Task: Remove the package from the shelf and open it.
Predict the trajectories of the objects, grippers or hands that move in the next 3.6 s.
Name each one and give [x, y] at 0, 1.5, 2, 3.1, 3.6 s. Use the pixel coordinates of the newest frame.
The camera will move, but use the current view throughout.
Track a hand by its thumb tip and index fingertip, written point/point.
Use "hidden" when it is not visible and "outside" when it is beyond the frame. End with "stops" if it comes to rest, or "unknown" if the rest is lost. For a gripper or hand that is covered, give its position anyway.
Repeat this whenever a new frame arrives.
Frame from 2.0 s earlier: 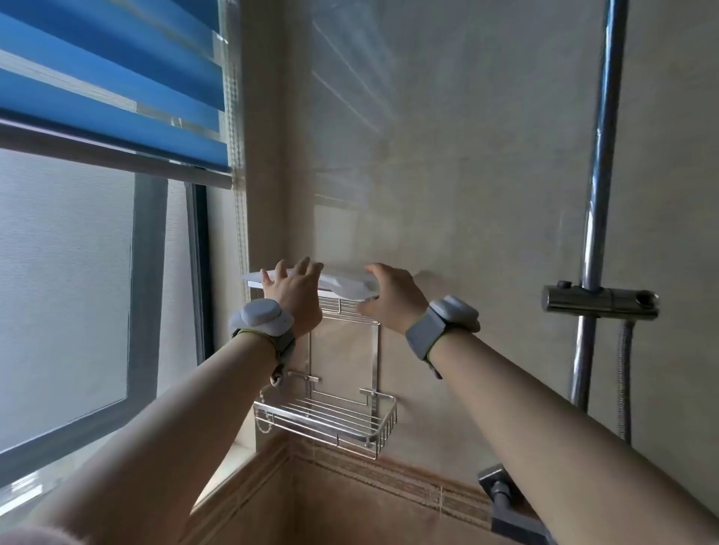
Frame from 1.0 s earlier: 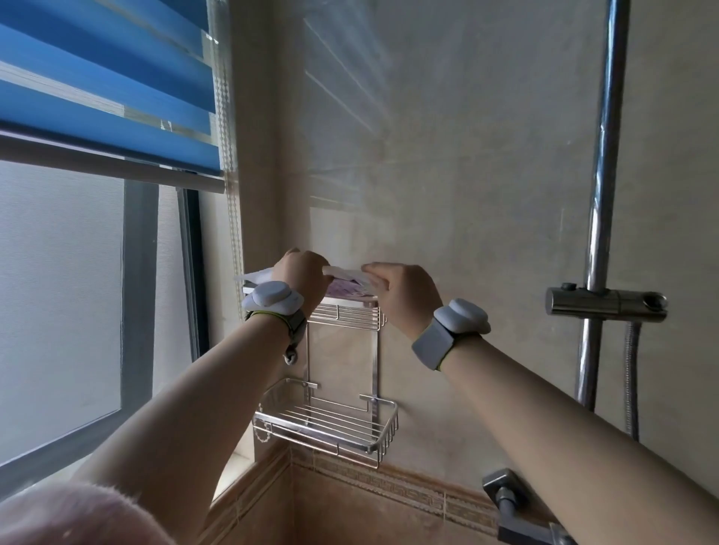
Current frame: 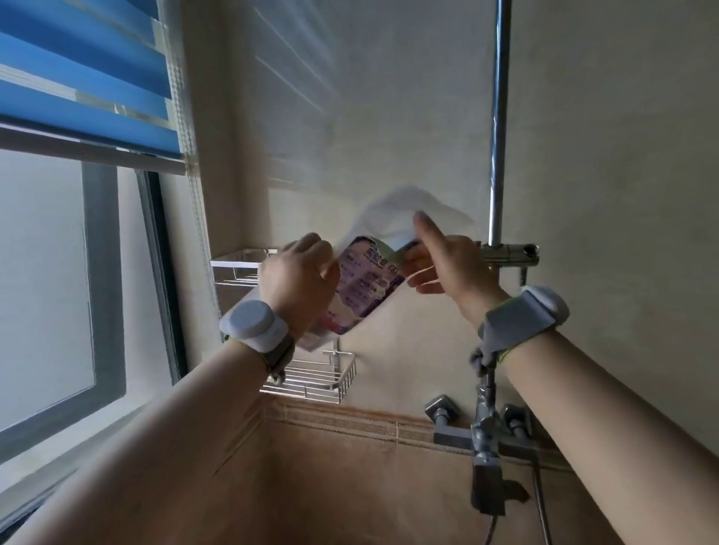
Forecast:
translucent plastic package: [359, 270] [441, 454] [435, 482] [453, 478] [441, 473]
square chrome shower head: hidden [413, 471] [410, 492] hidden hidden
left hand: [335, 257]/[319, 272] [411, 346]/[411, 358] [417, 380]/[413, 390] [439, 386]/[436, 400] [466, 404]/[448, 418]
right hand: [411, 216]/[401, 267] [490, 353]/[464, 364] [467, 382]/[469, 395] [434, 374]/[443, 386] [429, 390]/[438, 399]

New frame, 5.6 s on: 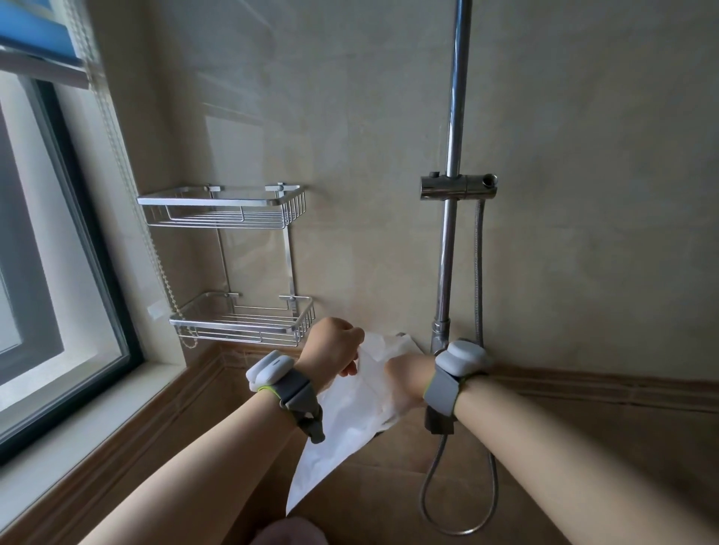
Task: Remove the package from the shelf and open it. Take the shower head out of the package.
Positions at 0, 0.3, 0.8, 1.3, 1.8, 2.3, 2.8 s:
translucent plastic package: [351, 410] [355, 408] [368, 426] [368, 445] [328, 433] [334, 437] [327, 484]
square chrome shower head: hidden hidden [373, 361] [386, 306] [402, 363] [386, 433] [368, 476]
left hand: [354, 337]/[357, 352] [349, 340]/[353, 355] [340, 371]/[349, 386] [335, 386]/[340, 398] [318, 368]/[319, 385] [331, 373]/[318, 390] [337, 432]/[330, 435]
right hand: [393, 390]/[392, 378] [389, 398]/[398, 392] [379, 320]/[387, 317] [404, 248]/[398, 257] [385, 297]/[384, 300] [321, 348]/[337, 367] [326, 422]/[334, 424]

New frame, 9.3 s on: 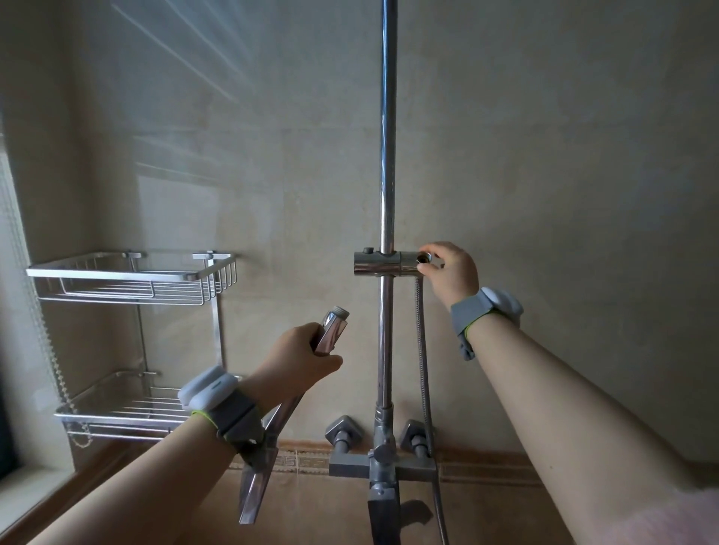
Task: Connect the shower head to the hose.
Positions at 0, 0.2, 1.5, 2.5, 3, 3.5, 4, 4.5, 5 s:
square chrome shower head: [283, 414] [280, 414] [294, 414] [291, 410] [284, 417] [330, 336] [231, 363] [223, 361] [220, 363]
flexible metal shower hose: [436, 483] [435, 482] [437, 480] [437, 472] [433, 512] [433, 539] outside outside outside
left hand: [338, 358]/[324, 351] [335, 359]/[321, 352] [345, 364]/[336, 358] [340, 359]/[334, 350] [341, 357]/[332, 349] [341, 351]/[329, 348] [304, 344]/[313, 334] [305, 339]/[323, 318] [304, 345]/[321, 330]
right hand: [423, 266]/[419, 256] [424, 263]/[421, 252] [435, 274]/[422, 268] [396, 232]/[396, 226] [386, 257]/[385, 280] [391, 294]/[389, 296] [371, 335]/[364, 328] [365, 344]/[356, 326] [359, 351]/[359, 342]

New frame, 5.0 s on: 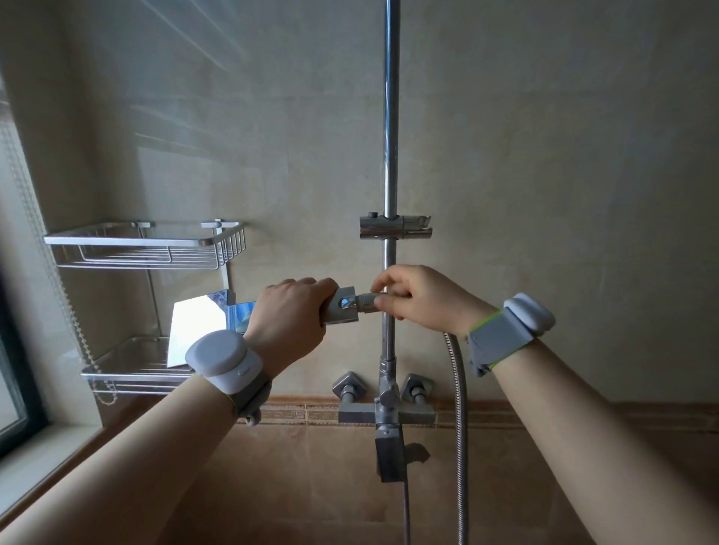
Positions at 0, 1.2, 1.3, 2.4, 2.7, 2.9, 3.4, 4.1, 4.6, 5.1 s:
square chrome shower head: [247, 315] [261, 302] [264, 301] [266, 299] [265, 300] [263, 297] [267, 303] stops
flexible metal shower hose: [462, 461] [476, 470] [479, 472] [483, 483] [478, 484] [477, 484] [460, 481] [478, 481] [463, 482] [467, 479]
left hand: [321, 299]/[335, 286] [329, 295]/[350, 282] [334, 294]/[355, 281] [337, 292]/[358, 281] [336, 296]/[358, 283] [334, 294]/[360, 282] [339, 296]/[357, 286] stops
right hand: [372, 301]/[371, 294] [386, 292]/[394, 321] [386, 297]/[389, 303] [395, 300]/[392, 308] [393, 311]/[394, 309] [395, 291]/[409, 326] [391, 315]/[395, 308] [386, 303]/[393, 310] [386, 310]/[389, 306] [385, 293]/[402, 322]

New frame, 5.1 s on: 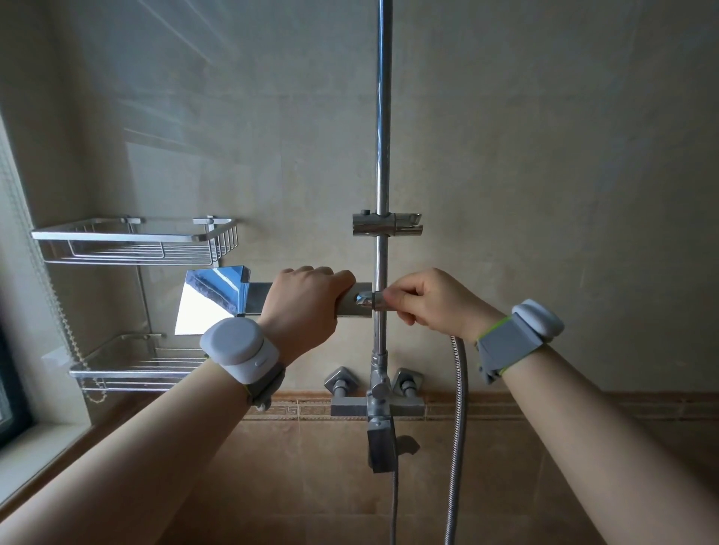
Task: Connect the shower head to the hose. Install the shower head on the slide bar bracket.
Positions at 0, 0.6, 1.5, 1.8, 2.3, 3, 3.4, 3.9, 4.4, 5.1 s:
square chrome shower head: [261, 298] [260, 298] [264, 294] [266, 295] [267, 292] [269, 289] [289, 247] [343, 222] [410, 170] [456, 114]
flexible metal shower hose: [457, 461] [457, 463] [465, 457] [464, 459] [460, 455] [456, 449] [437, 440] [441, 422] [450, 395] [436, 369]
left hand: [332, 289]/[348, 280] [332, 288]/[347, 280] [339, 286]/[355, 275] [338, 285]/[354, 276] [341, 283]/[358, 274] [342, 283]/[354, 254] [361, 270]/[369, 269] [390, 261]/[401, 254] [413, 264]/[421, 262] [441, 309]/[441, 315]
right hand: [379, 287]/[395, 315] [375, 303]/[376, 296] [386, 277]/[391, 310] [385, 296]/[389, 299] [387, 270]/[395, 311] [386, 285]/[387, 297] [387, 290]/[384, 281] [394, 281]/[418, 292] [423, 236]/[436, 251] [446, 189]/[454, 205]

